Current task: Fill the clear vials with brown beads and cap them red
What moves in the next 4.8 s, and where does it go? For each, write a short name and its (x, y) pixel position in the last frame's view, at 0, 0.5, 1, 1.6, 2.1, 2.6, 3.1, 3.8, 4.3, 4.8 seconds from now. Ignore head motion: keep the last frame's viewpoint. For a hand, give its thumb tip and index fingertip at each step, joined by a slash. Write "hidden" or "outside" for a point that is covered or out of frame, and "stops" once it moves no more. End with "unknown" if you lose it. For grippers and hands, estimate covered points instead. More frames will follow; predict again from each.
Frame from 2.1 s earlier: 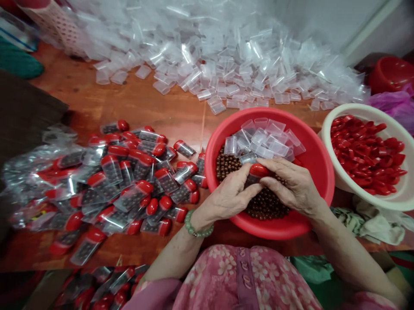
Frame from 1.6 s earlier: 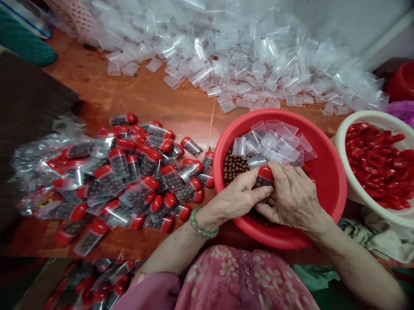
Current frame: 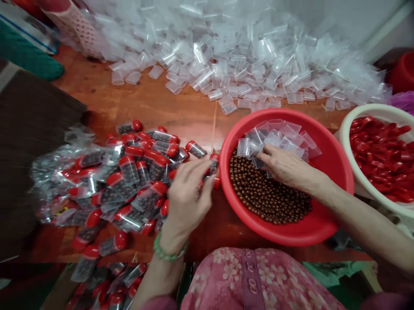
clear plastic vial: (260, 161) (271, 181) (293, 181) (289, 203) (283, 200) (280, 193) (278, 191) (273, 187) (271, 177) (270, 174)
red vial cap: hidden hidden hidden hidden hidden hidden hidden hidden (318, 165) (307, 161)
left hand: (210, 175)/(213, 162) (243, 151)/(250, 152) (253, 156)/(251, 152) (278, 209)/(285, 194) (284, 203)/(291, 202) (279, 201)/(281, 198) (281, 202)/(285, 198) (281, 199)/(282, 197) (278, 185)/(278, 183) (281, 181)/(279, 179)
right hand: (267, 164)/(262, 162) (270, 188)/(265, 181) (287, 185)/(292, 181) (276, 199)/(282, 199) (276, 194)/(276, 198) (291, 195)/(274, 183) (292, 191)/(276, 190) (285, 198)/(298, 203) (316, 168)/(311, 165) (301, 169)/(300, 168)

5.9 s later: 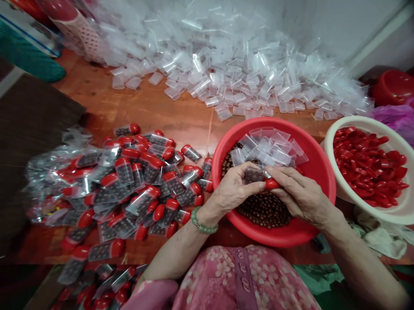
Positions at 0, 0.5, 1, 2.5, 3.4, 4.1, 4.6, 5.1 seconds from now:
red vial cap: (272, 183) (272, 175) (262, 165) (261, 168) (256, 166) (254, 165) (251, 166) (253, 161)
left hand: (276, 185)/(265, 175) (272, 179)/(265, 173) (269, 182)/(266, 181) (264, 183)/(260, 183) (271, 182)/(265, 184) (271, 177)/(263, 183) (272, 177)/(270, 182) (247, 153)/(262, 175)
right hand: (277, 189)/(270, 167) (276, 180)/(267, 163) (264, 167)/(260, 159) (264, 172)/(259, 164) (253, 184)/(251, 154) (248, 185)/(247, 155) (246, 188)/(247, 156) (243, 207)/(248, 146)

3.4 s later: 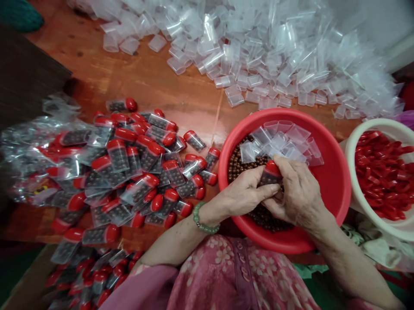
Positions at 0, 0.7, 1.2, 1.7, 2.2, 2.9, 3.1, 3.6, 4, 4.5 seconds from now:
clear plastic vial: (269, 179) (267, 178) (265, 178) (267, 182) (262, 179) (279, 178) (279, 177) (286, 188) hidden hidden
red vial cap: (274, 168) (271, 166) (267, 167) (273, 164) (270, 161) (288, 163) (285, 159) (295, 182) (290, 202) (290, 192)
left hand: (291, 190)/(281, 189) (295, 187)/(279, 188) (296, 186)/(287, 188) (270, 154)/(280, 180) (265, 148)/(276, 180) (270, 141)/(286, 182) (271, 141)/(289, 177) (301, 192)/(297, 191) (283, 203)/(285, 204) unknown
right hand: (264, 187)/(271, 154) (260, 188)/(265, 154) (257, 190)/(265, 155) (255, 214)/(270, 144) (248, 197)/(263, 148) (264, 191)/(291, 149) (266, 196)/(285, 147) (333, 152)/(275, 165) (287, 176)/(253, 181) (279, 168)/(260, 186)

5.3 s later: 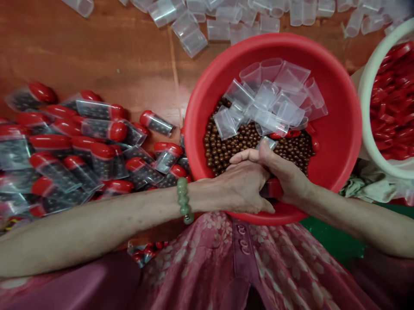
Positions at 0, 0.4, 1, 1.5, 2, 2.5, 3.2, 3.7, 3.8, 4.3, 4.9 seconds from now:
clear plastic vial: hidden hidden (272, 156) (281, 192) (304, 217) hidden hidden hidden hidden hidden hidden
red vial cap: (275, 189) (268, 191) (289, 147) (292, 169) (319, 192) hidden hidden hidden hidden hidden hidden
bunch of filled red-capped vials: (81, 155) (81, 155) (81, 155) (81, 155) (81, 155) (81, 155) (100, 171) (74, 226) (51, 250) outside (102, 157)
left hand: (272, 206)/(266, 189) (267, 201)/(265, 196) (309, 166)/(282, 176) (315, 188)/(296, 199) unknown
right hand: (254, 137)/(234, 163) (249, 149)/(237, 168) (279, 215)/(280, 135) (254, 202)/(301, 156) (263, 207)/(348, 180) unknown

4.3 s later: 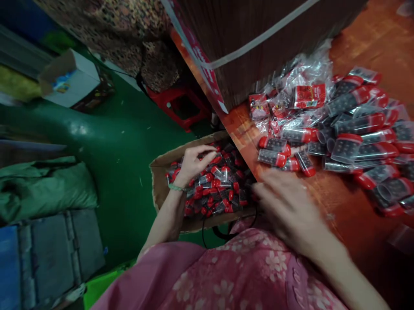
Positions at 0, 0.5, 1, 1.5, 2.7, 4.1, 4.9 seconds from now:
bunch of filled red-capped vials: (359, 133) (349, 136) (324, 146) (353, 129) (321, 160) (319, 176) (282, 186)
left hand: (217, 154)/(217, 153) (334, 154)/(343, 116) (309, 163)/(322, 151) (221, 168)/(225, 158) (304, 131)/(314, 118) (349, 173)/(355, 137) (327, 179)/(312, 167)
right hand: (272, 210)/(258, 190) (365, 173)/(405, 153) (279, 181)/(302, 163) unknown

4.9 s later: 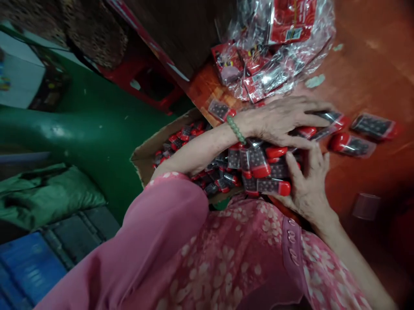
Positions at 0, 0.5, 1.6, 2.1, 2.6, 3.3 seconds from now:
bunch of filled red-capped vials: (268, 159) (188, 169) (185, 165) (190, 165) (190, 165) (188, 168)
left hand: (314, 147)/(299, 134) (207, 165)/(216, 149) (205, 163)/(201, 151) (219, 160)/(214, 147) (192, 160)/(179, 148) (189, 177)/(175, 172)
right hand: (269, 188)/(284, 153) (213, 197)/(201, 176) (222, 178)/(219, 153) (241, 167)/(233, 149) (239, 167)/(229, 147) (237, 169)/(230, 148)

